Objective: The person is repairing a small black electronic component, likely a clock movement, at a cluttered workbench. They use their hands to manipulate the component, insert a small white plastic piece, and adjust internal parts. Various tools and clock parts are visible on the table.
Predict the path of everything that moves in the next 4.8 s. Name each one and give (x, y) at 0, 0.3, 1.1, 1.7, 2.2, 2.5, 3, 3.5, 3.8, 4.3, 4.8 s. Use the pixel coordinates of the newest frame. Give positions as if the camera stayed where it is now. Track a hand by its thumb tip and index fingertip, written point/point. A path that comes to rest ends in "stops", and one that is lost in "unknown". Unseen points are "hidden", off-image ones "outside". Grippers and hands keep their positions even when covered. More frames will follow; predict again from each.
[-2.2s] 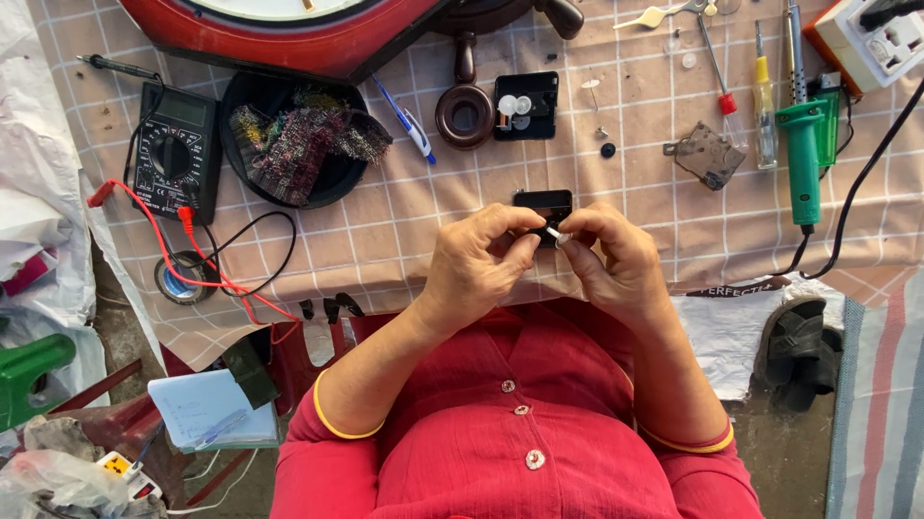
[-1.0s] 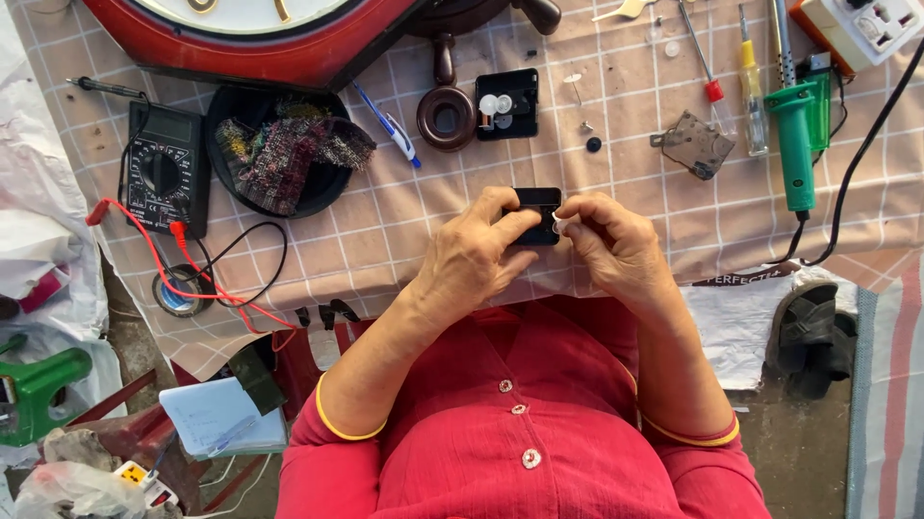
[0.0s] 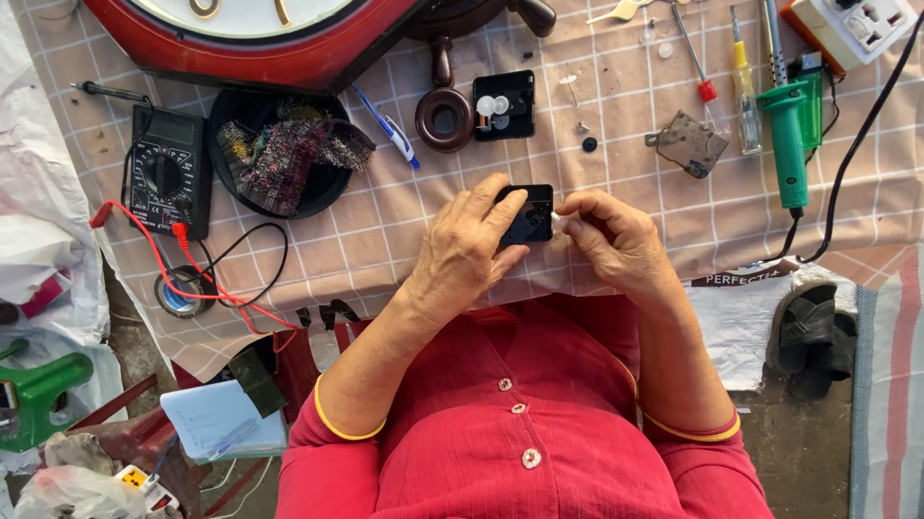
black square clock movement casing: (525, 213) (526, 216) (529, 224) (531, 223) (528, 243) (527, 246) (532, 273) (535, 276) (543, 268) (455, 215) (475, 226)
small white plastic gear shaft: (557, 221) (579, 226) (565, 228) (549, 232) (535, 237) (533, 245) (528, 268) (532, 271) hidden hidden hidden
small flat black plastic plate: hidden hidden (489, 208) (472, 211) (458, 214) stops
left hand: (527, 243)/(521, 192) (528, 241)/(525, 199) (475, 219)/(474, 218) (539, 251)/(538, 202) (540, 263)/(532, 205) (541, 277)/(530, 213) (553, 299)/(547, 228) (555, 302)/(548, 230) (549, 301)/(546, 227) (473, 253)/(429, 185) (484, 258)/(456, 196)
right hand: (566, 218)/(561, 207) (596, 224)/(585, 209) (584, 227)/(571, 219) (560, 229)/(549, 215) (550, 238)/(538, 217) (560, 256)/(548, 250) (543, 272)/(532, 271) (553, 285)/(543, 275) (568, 273)/(563, 270) (536, 232)/(523, 226) (522, 194)/(508, 190)

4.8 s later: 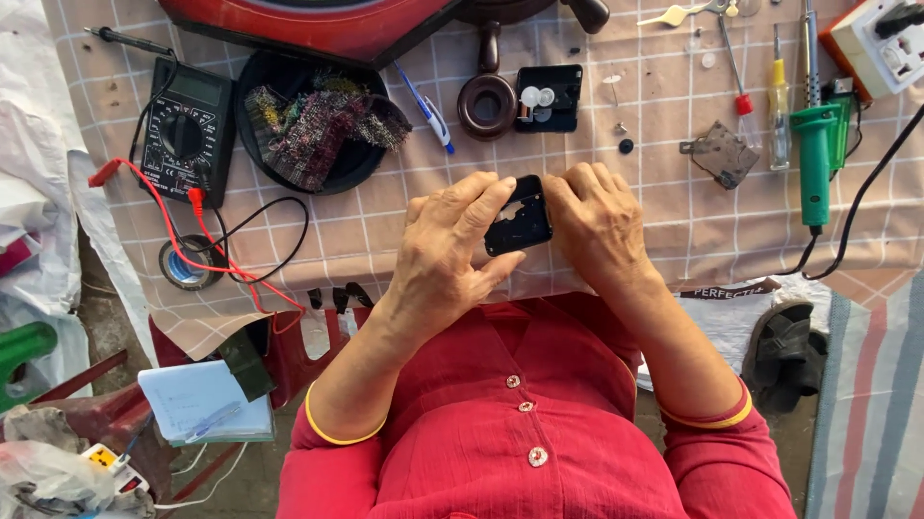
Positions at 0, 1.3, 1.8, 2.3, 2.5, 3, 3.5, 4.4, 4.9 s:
black square clock movement casing: (517, 216) (544, 228) (574, 233) (584, 240) (580, 238) (583, 240) (586, 241) (577, 236) (576, 229)
small white plastic gear shaft: hidden hidden hidden (592, 249) (590, 248) (606, 243) (598, 251) (585, 240) (581, 195)
left hand: (524, 249)/(512, 182) (555, 260)/(559, 206) (590, 261)/(600, 207) (588, 269)/(589, 198) (570, 259)/(570, 187) (568, 251)/(560, 181) (571, 246)/(565, 183) (562, 244)/(559, 191) (557, 227)/(555, 176)
right hand: (557, 189)/(544, 183) (626, 231)/(612, 231) (592, 241)/(586, 243) (596, 246)/(600, 257) (594, 248)/(594, 259) (629, 240)/(626, 247) (609, 254)/(610, 252) (601, 245)/(598, 233) (624, 245)/(621, 180)

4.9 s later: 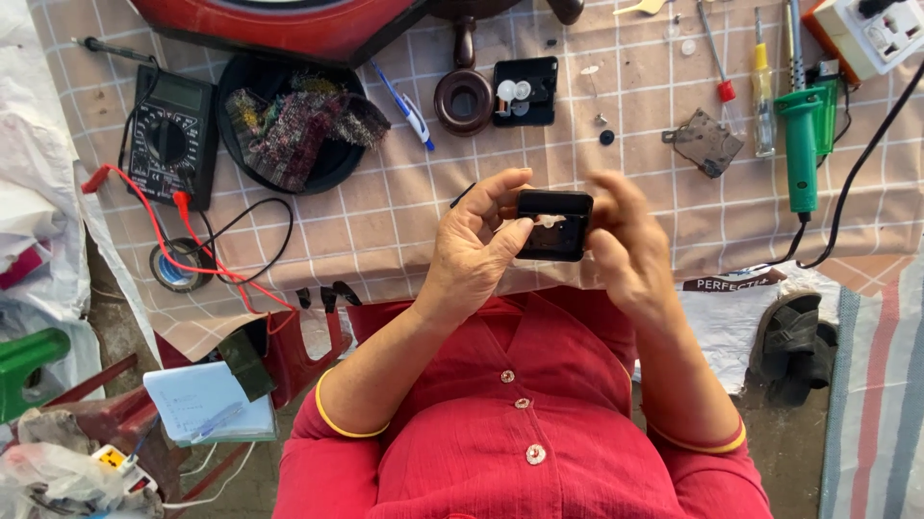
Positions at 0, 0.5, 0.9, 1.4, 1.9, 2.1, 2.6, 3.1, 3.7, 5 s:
black square clock movement casing: (552, 225) (627, 148) (608, 157) (610, 155) (601, 156) (602, 164) (613, 163) (601, 169) (600, 178) (580, 198)
small white plastic gear shaft: (551, 191) (548, 149) (548, 168) (547, 165) (620, 176) (623, 169) (633, 166) (615, 173) hidden hidden
left hand: (529, 223)/(526, 172) (529, 183)/(535, 175) (539, 153)/(538, 144) (528, 169)/(531, 166) (603, 183)/(594, 181) (607, 178)/(601, 177) (622, 177)/(614, 176) (607, 182)/(585, 176) (617, 176)/(613, 168) (509, 191)/(515, 143)
right hand: (594, 238)/(592, 174) (663, 153)/(644, 135) (643, 162)/(635, 134) (646, 158)/(636, 131) (626, 170)/(625, 137) (637, 169)/(623, 143) (641, 175)/(627, 148) (635, 178)/(622, 151) (632, 183)/(613, 157) (588, 197)/(597, 156)

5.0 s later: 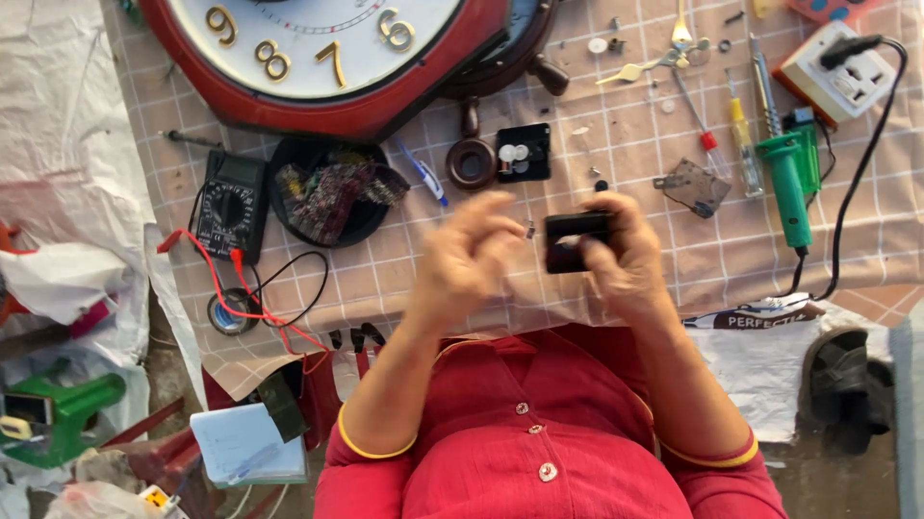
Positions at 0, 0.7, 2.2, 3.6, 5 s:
black square clock movement casing: (577, 241) (590, 224) (574, 245) (561, 245) (513, 207)
small flat black plastic plate: hidden (474, 236) (570, 247) (558, 254) (579, 184)
left hand: (508, 238)/(511, 198) (480, 248)/(465, 228) (559, 259)/(562, 234) (546, 246)/(550, 227) (489, 202)/(505, 183)
right hand: (585, 240)/(590, 204) (597, 221)/(592, 190) (592, 255)/(576, 217) (561, 254)/(563, 227) (588, 187)/(583, 177)

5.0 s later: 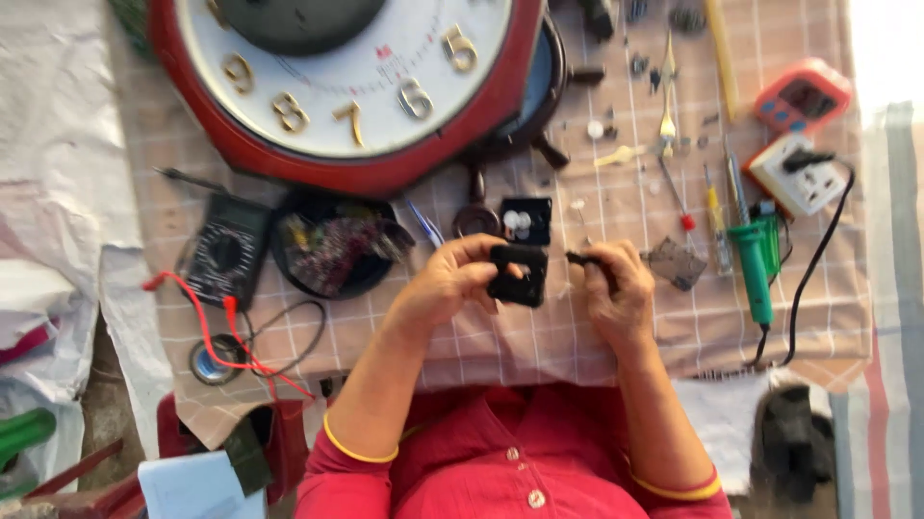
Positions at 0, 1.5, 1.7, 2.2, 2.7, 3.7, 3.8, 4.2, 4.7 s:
black square clock movement casing: (517, 274) (542, 165) (555, 127) (583, 209) (569, 221) (563, 212) (564, 212) (571, 216) (573, 220)
small flat black plastic plate: (580, 259) hidden hidden (661, 150) (630, 174) (564, 225) (566, 226) (576, 229) (576, 232)
left hand: (495, 269)/(510, 250) (556, 153)/(552, 133) (558, 125)/(565, 113) (569, 186)/(597, 192) (545, 203)/(580, 181) (541, 204)/(569, 177) (543, 203)/(572, 178) (547, 210)/(576, 190) (571, 232)/(584, 216)
right hand: (587, 261)/(583, 252) (605, 116)/(592, 117) (607, 92)/(606, 79) (669, 166)/(664, 146) (585, 226)/(577, 221) (562, 239)/(581, 218) (569, 242)/(586, 219) (592, 234)/(599, 213) (584, 231)/(594, 216)

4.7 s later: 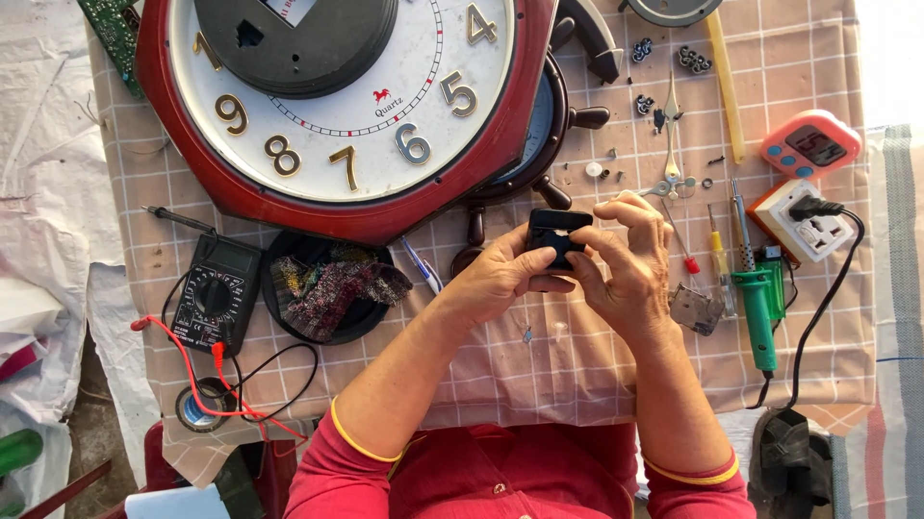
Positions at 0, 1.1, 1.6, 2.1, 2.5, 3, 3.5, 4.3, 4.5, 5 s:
left hand: (554, 250)/(568, 234) (554, 245)/(561, 234) (552, 239)/(563, 233) (554, 252)/(561, 228) (526, 224)/(574, 209) (530, 228)/(576, 233) (527, 225)/(569, 220) (539, 235)/(577, 236) (560, 246)/(580, 236) (567, 257)/(577, 242)
right hand: (566, 250)/(576, 235) (578, 250)/(571, 238) (579, 250)/(574, 238) (599, 233)/(589, 231) (558, 260)/(580, 212) (569, 255)/(583, 225) (561, 253)/(571, 233) (578, 241)/(587, 233) (577, 243)/(587, 235) (607, 231)/(609, 233)

